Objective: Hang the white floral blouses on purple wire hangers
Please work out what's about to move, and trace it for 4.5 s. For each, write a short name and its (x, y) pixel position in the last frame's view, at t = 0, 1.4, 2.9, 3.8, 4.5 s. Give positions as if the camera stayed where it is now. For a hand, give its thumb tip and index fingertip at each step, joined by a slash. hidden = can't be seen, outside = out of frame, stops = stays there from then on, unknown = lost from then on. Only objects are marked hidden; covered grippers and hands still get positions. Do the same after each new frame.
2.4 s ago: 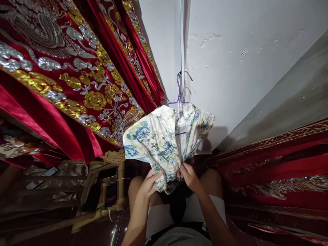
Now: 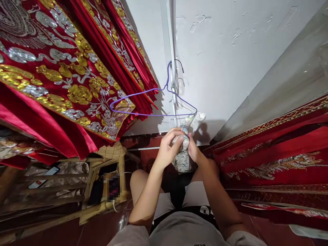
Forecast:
white floral blouse: (184, 145) (179, 139) (180, 132) (171, 134) (169, 131)
purple wire hanger: (161, 101) (161, 101) (169, 95) (186, 102) (177, 101)
left hand: (181, 136)/(182, 135) (152, 133)/(144, 135) (144, 100)/(146, 101) (160, 125)/(164, 119) (169, 156)/(166, 147)

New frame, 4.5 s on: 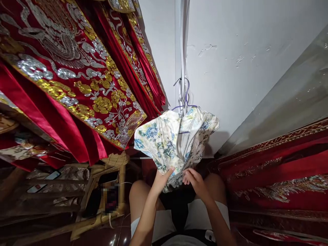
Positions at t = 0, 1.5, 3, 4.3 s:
white floral blouse: (174, 142) (183, 139) (181, 161) (180, 152)
left hand: (174, 168)/(170, 158) (187, 161)/(189, 159) (195, 172)/(197, 170) (154, 155)/(152, 154)
right hand: (185, 169)/(183, 174) (193, 128)/(193, 138) (198, 151)/(180, 159) (198, 127)/(195, 114)

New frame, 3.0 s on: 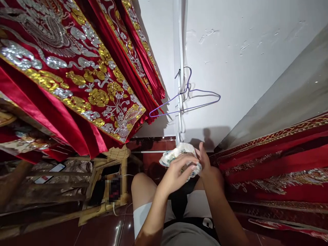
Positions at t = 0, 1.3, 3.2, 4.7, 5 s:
white floral blouse: (180, 154) (181, 146) (184, 142) (176, 143) (173, 141)
purple wire hanger: (187, 100) (187, 100) (184, 107) hidden (181, 115)
left hand: (194, 165)/(196, 163) (154, 148)/(153, 148) unknown
right hand: (198, 145)/(180, 153) (198, 121)/(197, 108) (215, 119)/(212, 119) (192, 160)/(192, 170) (183, 161)/(184, 173)

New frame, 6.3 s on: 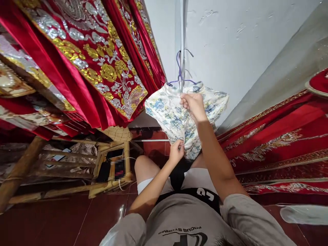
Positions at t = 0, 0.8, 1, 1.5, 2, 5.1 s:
white floral blouse: (184, 116) (176, 111) (183, 114) (189, 123) (180, 132) (166, 134)
purple wire hanger: (181, 87) (181, 87) (181, 87) (181, 87) (181, 87) (183, 108)
right hand: (181, 93)/(182, 100) (181, 123)/(183, 128) (182, 131)/(183, 135) (190, 121)/(184, 127) (185, 112)/(181, 105) (204, 120)/(207, 102)

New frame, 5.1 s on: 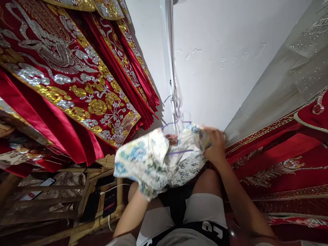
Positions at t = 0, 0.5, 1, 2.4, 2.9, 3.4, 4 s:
white floral blouse: (161, 161) (165, 143) (170, 140) (177, 141) (182, 138) (183, 165) (173, 155)
purple wire hanger: (177, 137) (172, 119) (172, 115) stops
right hand: (201, 142)/(202, 124) (193, 136)/(191, 120) (180, 157)/(184, 166) (179, 125)/(180, 134) (179, 147)/(178, 156) (186, 140)/(176, 148) (181, 128)/(177, 120)

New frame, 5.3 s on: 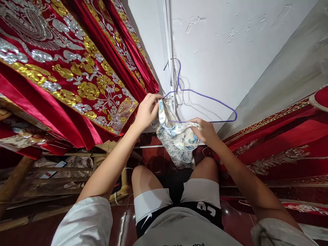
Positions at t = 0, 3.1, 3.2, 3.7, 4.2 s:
white floral blouse: (178, 138) (168, 132) (166, 131) (162, 134) (163, 134)
purple wire hanger: (187, 106) (175, 105) stops
left hand: (159, 105)/(163, 98) (168, 151)/(168, 148) (168, 155)/(166, 147) unknown
right hand: (192, 127)/(189, 124) (176, 147)/(177, 155) (175, 143)/(177, 151) (170, 145)/(172, 149) (169, 152)/(169, 155)

